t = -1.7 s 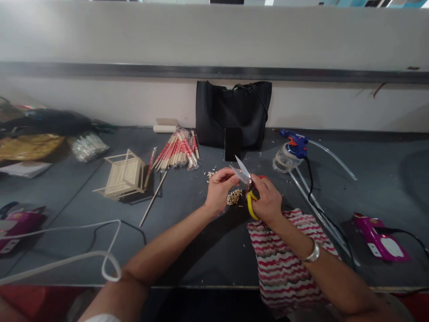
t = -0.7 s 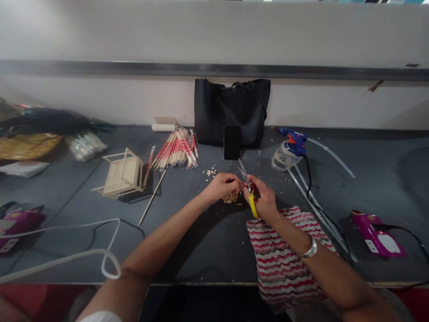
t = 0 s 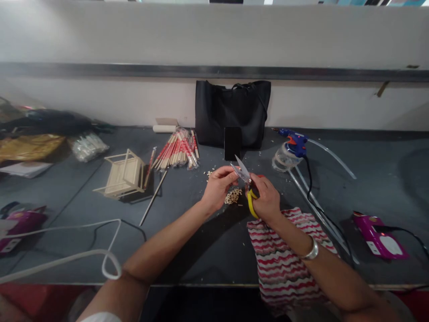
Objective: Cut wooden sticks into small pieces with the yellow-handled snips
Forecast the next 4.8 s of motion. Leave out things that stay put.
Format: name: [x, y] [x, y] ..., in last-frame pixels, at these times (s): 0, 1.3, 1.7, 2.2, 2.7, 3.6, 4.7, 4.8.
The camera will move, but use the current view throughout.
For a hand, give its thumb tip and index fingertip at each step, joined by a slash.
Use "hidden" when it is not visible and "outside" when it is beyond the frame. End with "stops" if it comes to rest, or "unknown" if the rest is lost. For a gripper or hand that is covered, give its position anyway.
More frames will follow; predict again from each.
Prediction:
left hand: [242, 174]/[237, 172] [209, 180]/[213, 182] [214, 198]/[215, 198] [239, 177]/[234, 176] [239, 177]/[237, 174] [234, 177]/[233, 175] [237, 174]/[234, 175] [238, 175]/[235, 177]

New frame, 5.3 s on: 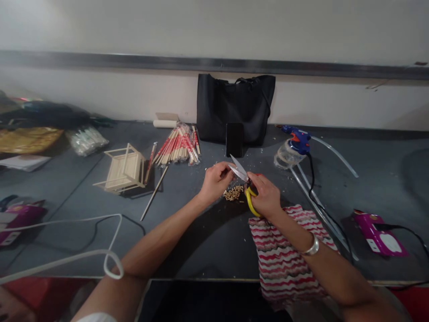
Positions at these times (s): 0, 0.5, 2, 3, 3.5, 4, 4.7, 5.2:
left hand: [233, 171]/[236, 172] [233, 170]/[234, 173] [234, 168]/[236, 171] [223, 178]/[227, 180] [225, 184]/[230, 188] [220, 184]/[223, 188] [219, 181]/[221, 184] [224, 181]/[224, 182]

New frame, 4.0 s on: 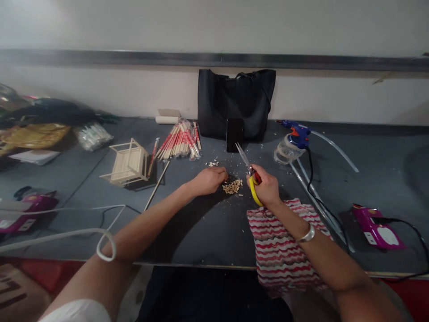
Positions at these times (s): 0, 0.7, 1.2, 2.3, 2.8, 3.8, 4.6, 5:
yellow-handled scissors: [251, 172] [251, 172] [250, 172] [249, 173] [250, 173] [243, 182] [247, 180] [255, 176]
small wooden stick piece: hidden hidden hidden hidden [233, 176] [229, 169] [229, 167] [231, 173]
left hand: [220, 179]/[224, 182] [219, 175]/[221, 179] [224, 175]/[225, 177] [227, 185]/[227, 188] [231, 178]/[231, 179] [237, 169]/[230, 169] [232, 164]/[228, 169] [231, 176]/[228, 176]
right hand: [249, 176]/[246, 167] [248, 177]/[246, 168] [248, 177]/[245, 168] [248, 179]/[244, 168] [248, 178]/[245, 168] [244, 188]/[237, 174] [243, 182]/[241, 174] [247, 177]/[247, 169]

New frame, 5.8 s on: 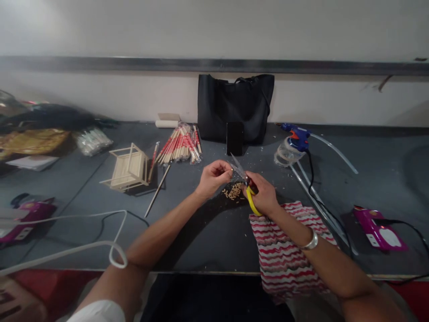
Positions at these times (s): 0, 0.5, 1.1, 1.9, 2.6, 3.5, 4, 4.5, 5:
yellow-handled scissors: [247, 182] [243, 185] [248, 181] [244, 181] [245, 182] [254, 176] [253, 176] [251, 177] [248, 181]
small wooden stick piece: [232, 173] [231, 173] [231, 173] [227, 166] [227, 169] [217, 168] hidden hidden hidden
left hand: [236, 172]/[229, 174] [235, 175]/[231, 174] [236, 171]/[228, 174] [232, 167]/[225, 167] [233, 172]/[219, 170] [214, 169]/[217, 167] [228, 167]/[230, 169] [238, 172]/[238, 174] [239, 164]/[235, 164]
right hand: [243, 185]/[240, 174] [241, 189]/[237, 178] [244, 184]/[241, 176] [243, 185]/[240, 175] [245, 186]/[241, 174] [247, 178]/[248, 171] [248, 178]/[247, 171] [247, 180]/[245, 171] [246, 182]/[243, 170]

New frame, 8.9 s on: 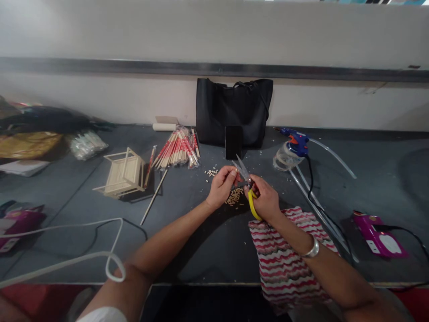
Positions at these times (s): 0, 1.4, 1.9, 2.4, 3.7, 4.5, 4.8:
left hand: [239, 170]/[237, 176] [239, 172]/[235, 180] [216, 176]/[216, 178] [240, 189]/[238, 190] [219, 194]/[223, 198] [228, 177]/[227, 175] [225, 176]/[220, 174]

